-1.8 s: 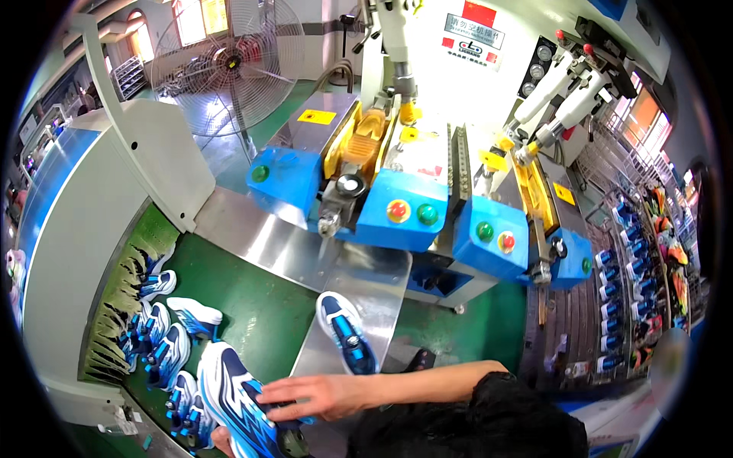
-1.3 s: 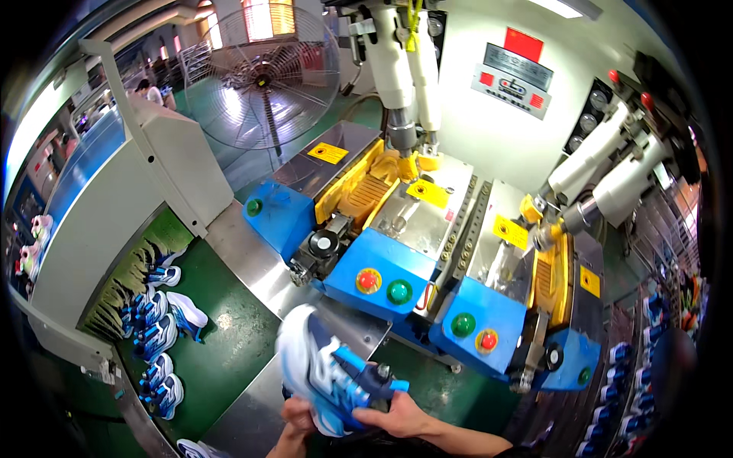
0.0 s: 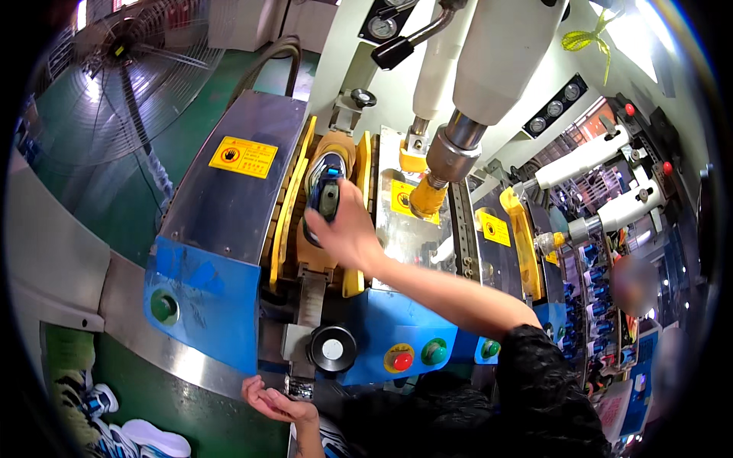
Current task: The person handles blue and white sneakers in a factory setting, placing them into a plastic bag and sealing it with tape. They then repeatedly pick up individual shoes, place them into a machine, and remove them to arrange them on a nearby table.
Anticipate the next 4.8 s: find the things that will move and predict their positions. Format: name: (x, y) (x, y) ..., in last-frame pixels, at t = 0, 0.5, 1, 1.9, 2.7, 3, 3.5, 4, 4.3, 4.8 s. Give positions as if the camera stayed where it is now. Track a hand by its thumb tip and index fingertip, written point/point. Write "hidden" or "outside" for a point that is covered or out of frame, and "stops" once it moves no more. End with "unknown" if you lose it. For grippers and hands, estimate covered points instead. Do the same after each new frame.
blue and white sneaker: (325, 195) (341, 193) (341, 193) (341, 193) (341, 193) (341, 193) hidden hidden hidden hidden
blue and white sneaker: (320, 432) (320, 432) (320, 432) (320, 432) (320, 432) (320, 432) (332, 432) (329, 455) outside outside
metal lever with black handle: (393, 53) (393, 53) (393, 53) (411, 28) (394, 51) hidden hidden hidden hidden hidden
left hand: (270, 391)/(259, 378) (267, 381)/(246, 369) (289, 207)/(246, 163) (436, 26)/(392, 50) (319, 289)/(316, 277) (318, 455)/outside (363, 435)/(321, 438) (353, 454)/outside outside outside
right hand: (316, 219)/(342, 190) (265, 368)/(248, 339) (541, 156)/(541, 127) outside (481, 328)/(495, 297) (432, 394)/(431, 369) outside outside outside outside

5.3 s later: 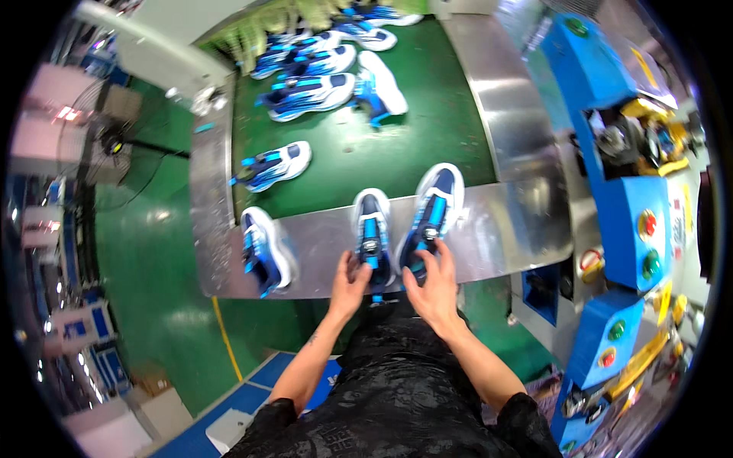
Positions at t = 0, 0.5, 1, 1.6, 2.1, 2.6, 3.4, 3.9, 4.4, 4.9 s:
blue and white sneaker: (431, 220) (438, 221) (423, 216) hidden outside hidden hidden hidden hidden hidden
blue and white sneaker: (265, 250) (272, 249) (339, 238) outside outside hidden hidden hidden hidden hidden
blue and white sneaker: (371, 237) (378, 238) (381, 228) hidden outside hidden hidden hidden hidden hidden
blue and white sneaker: (273, 166) (273, 166) (273, 166) (273, 166) (273, 166) (273, 166) (286, 193) (319, 173) (590, 399) (641, 345)
left hand: (361, 267)/(344, 251) (273, 273)/(267, 255) (341, 259)/(345, 252) outside outside (401, 419)/(418, 417) (263, 236)/(260, 232) (299, 174)/(338, 159) (579, 391)/(594, 366) (600, 395)/(604, 396)
right hand: (414, 269)/(425, 251) (392, 277)/(397, 271) (370, 262)/(373, 262) outside outside outside/(414, 457) (285, 205)/(302, 191) (383, 253)/(425, 184) (580, 418)/(589, 399) (647, 344)/(644, 348)

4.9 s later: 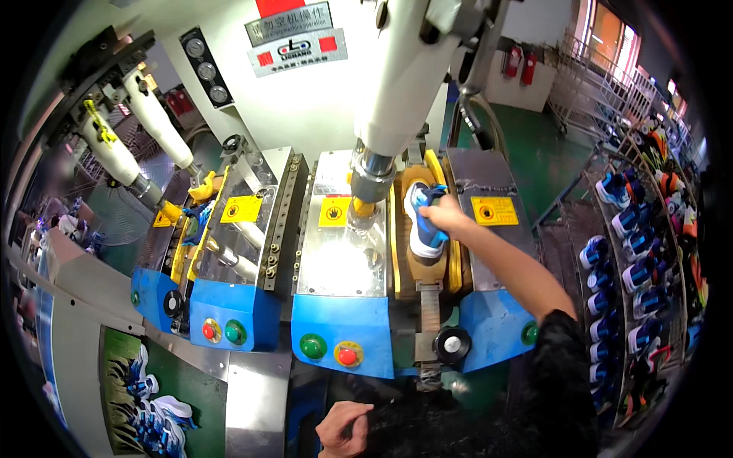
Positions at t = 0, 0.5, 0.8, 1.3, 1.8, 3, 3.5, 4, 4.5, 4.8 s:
blue and white sneaker: (425, 220) (410, 221) stops
metal lever with black handle: (481, 135) (481, 135) (481, 135) (481, 135) (481, 135) (437, 117) (424, 98) (450, 110) stops
left hand: (363, 415)/(368, 410) (310, 399)/(316, 395) (299, 398)/(303, 396) (294, 405)/(301, 403) (278, 385)/(284, 382) outside outside outside (295, 371)/(295, 367) (283, 387)/(282, 382)
right hand: (420, 214)/(433, 209) (403, 222)/(426, 204) (403, 252)/(414, 228) (394, 366)/(393, 357) (435, 247)/(450, 220) (417, 104)/(428, 129) (401, 88)/(407, 103) (438, 139)/(450, 128) (447, 276)/(448, 275) (451, 301)/(457, 294)

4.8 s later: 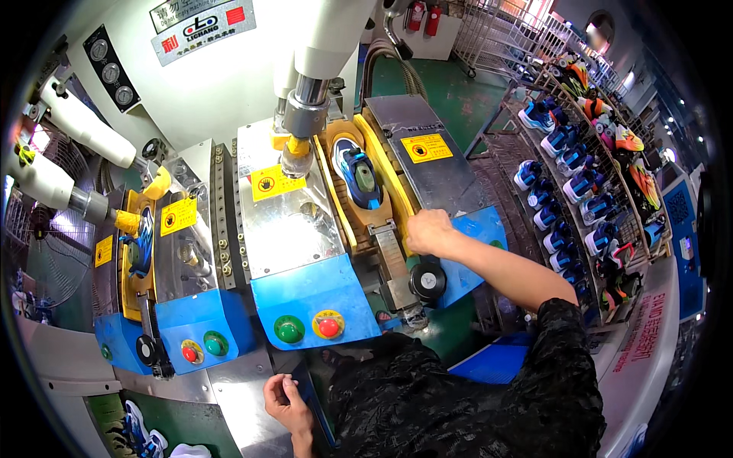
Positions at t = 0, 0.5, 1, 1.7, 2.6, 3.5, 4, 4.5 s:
blue and white sneaker: (142, 242) (142, 242) (142, 242) (142, 242) (142, 242) (104, 300) (162, 424) (174, 449)
blue and white sneaker: hidden outside outside outside outside (127, 344) (144, 264) (118, 290)
left hand: (286, 380)/(282, 375) (299, 382)/(298, 379) (342, 453)/(335, 451) outside outside (112, 317)/(113, 304) (175, 457)/(173, 447) outside
right hand: (414, 241)/(418, 234) (276, 328)/(271, 298) outside outside/(202, 440) outside (151, 340)/(167, 318) (143, 258)/(149, 233) (201, 374)/(175, 338)

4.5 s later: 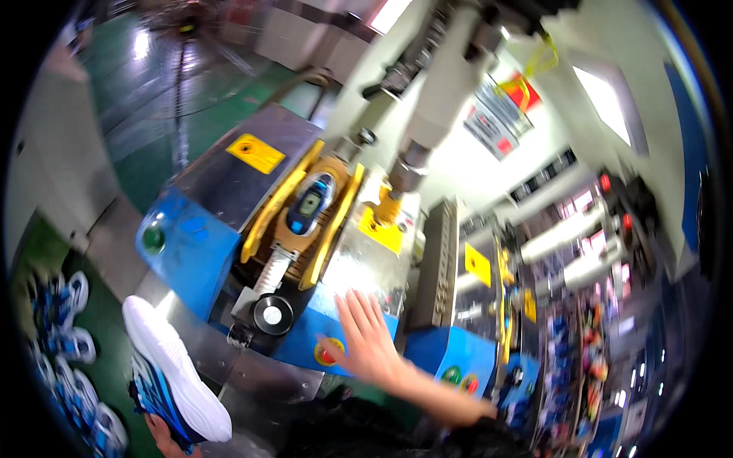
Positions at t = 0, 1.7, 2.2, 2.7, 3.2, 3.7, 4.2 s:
blue and white sneaker: (174, 376) outside outside outside outside outside hidden
blue and white sneaker: hidden outside (236, 410) (237, 419) stops
blue and white sneaker: hidden (133, 427) (202, 431) (194, 431) (217, 441) outside (229, 453)
blue and white sneaker: hidden hidden (76, 387) (134, 418) outside outside hidden
left hand: (164, 411)/(159, 389) outside (92, 398)/(77, 389) (136, 428)/(126, 426) outside outside outside/(241, 457)
right hand: (320, 340)/(338, 297) (166, 446)/(149, 443) (252, 454)/(251, 453) outside outside outside outside/(223, 452)

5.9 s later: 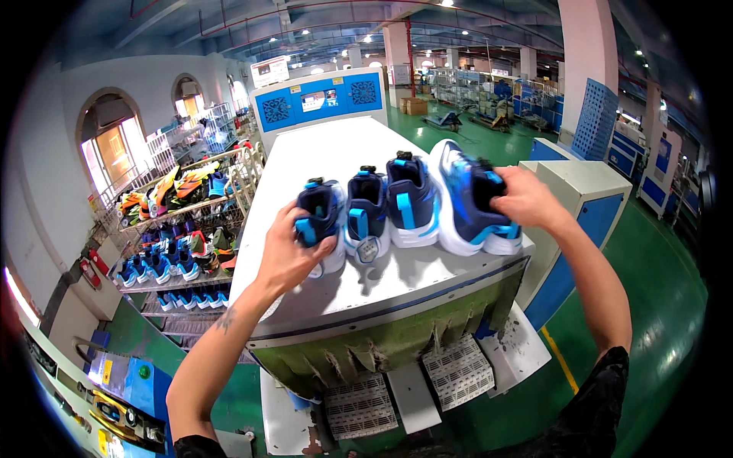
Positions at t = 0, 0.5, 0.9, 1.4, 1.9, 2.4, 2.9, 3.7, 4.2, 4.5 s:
blue and white sneaker: (320, 223) (278, 259) (284, 266) (280, 272) (281, 276) (282, 278) (269, 277) (278, 277) (281, 248) (276, 245)
blue and white sneaker: (366, 214) (366, 214) (366, 214) (366, 214) (366, 214) (366, 214) (366, 214) (337, 261) stops
blue and white sneaker: (499, 218) (498, 227) (486, 211) (460, 223) stops
blue and white sneaker: (463, 200) (438, 214) (430, 215) (430, 215) (428, 229) (428, 230) (405, 241) (405, 241) (427, 229) (452, 255)
left hand: (332, 246)/(314, 220) (295, 279)/(269, 272) (266, 270)/(245, 240) (266, 230)/(269, 217) (260, 215)/(273, 225) (270, 210)/(282, 221) (260, 224)/(272, 220) (261, 221)/(270, 214) (267, 202)/(273, 197) (316, 296)/(298, 240)
right hand: (497, 202)/(495, 190) (484, 202)/(480, 191) (485, 204)/(484, 196) (472, 201)/(478, 182) (437, 182)/(429, 182) (444, 190)/(433, 177) (358, 173)/(355, 155) (330, 210)/(317, 205) (417, 250)/(443, 212) (456, 288)/(481, 268)

